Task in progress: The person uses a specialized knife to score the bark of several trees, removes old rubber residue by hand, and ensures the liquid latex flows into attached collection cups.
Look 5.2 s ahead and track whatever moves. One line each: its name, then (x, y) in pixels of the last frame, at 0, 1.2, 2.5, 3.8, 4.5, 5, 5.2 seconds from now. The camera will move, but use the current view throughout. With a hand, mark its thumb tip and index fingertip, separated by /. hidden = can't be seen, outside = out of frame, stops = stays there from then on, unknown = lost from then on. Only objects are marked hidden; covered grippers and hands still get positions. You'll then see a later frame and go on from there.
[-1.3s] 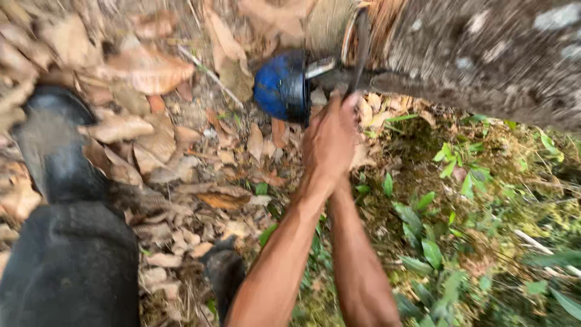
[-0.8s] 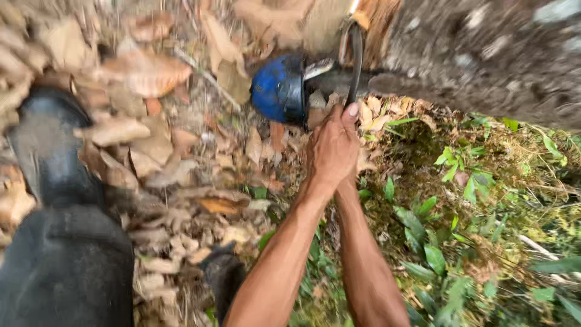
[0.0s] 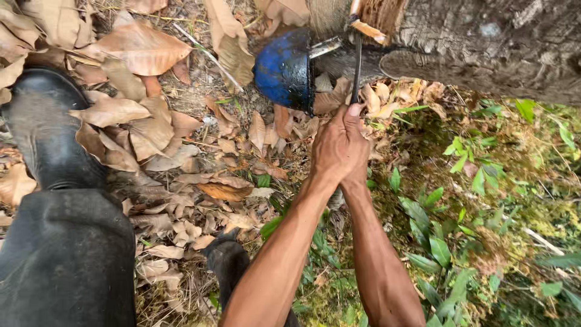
curved tapping knife: (354, 100) (259, 108) (259, 103) (263, 102) (259, 113) (247, 100) (254, 87)
orange bark strip: (369, 31) (371, 46) hidden hidden hidden hidden hidden
left hand: (350, 111)/(354, 111) (245, 72)/(277, 72) (270, 63)/(278, 90) (275, 61)/(281, 89) (274, 78)/(276, 101) (258, 58)/(268, 91) (273, 52)/(271, 83)
right hand: (332, 125)/(327, 130) (354, 49)/(331, 66) (340, 37)/(332, 46) (307, 70)/(320, 92) (323, 49)/(321, 56) (323, 32)/(316, 44) (320, 44)/(322, 50)

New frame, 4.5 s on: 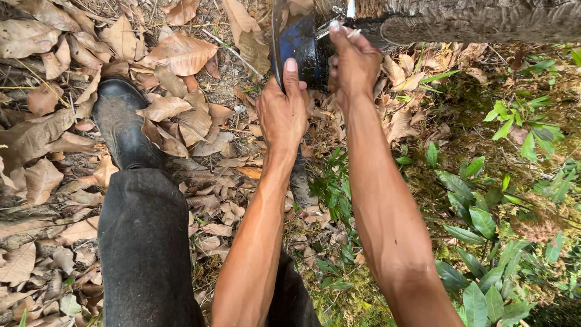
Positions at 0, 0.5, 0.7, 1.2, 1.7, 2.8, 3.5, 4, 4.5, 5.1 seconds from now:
curved tapping knife: (284, 94) (272, 84) (277, 73) (319, 23) (307, 18) (248, 90) (265, 85) (267, 91) (260, 118) (344, 236)
blue latex collection cup: (300, 49) (300, 49) (300, 49) (300, 49) (283, 39) (304, 60) (304, 40) (304, 45) stops
left hand: (292, 62)/(298, 83) (276, 47)/(290, 75) (289, 41)/(292, 68) (338, 19)/(326, 11) (312, 10)/(314, 6) (254, 80)/(248, 78) (281, 78)/(273, 63) (283, 76)/(266, 66) (274, 99)/(267, 109) (374, 248)/(350, 232)
right hand: (337, 31)/(337, 39) (336, 16)/(330, 28) (334, 27)/(337, 32) (349, 45)/(348, 42) (339, 58)/(339, 52) (325, 83)/(332, 71) (323, 67)/(340, 51) (324, 77)/(349, 61) (324, 106)/(335, 88) (349, 264)/(337, 256)

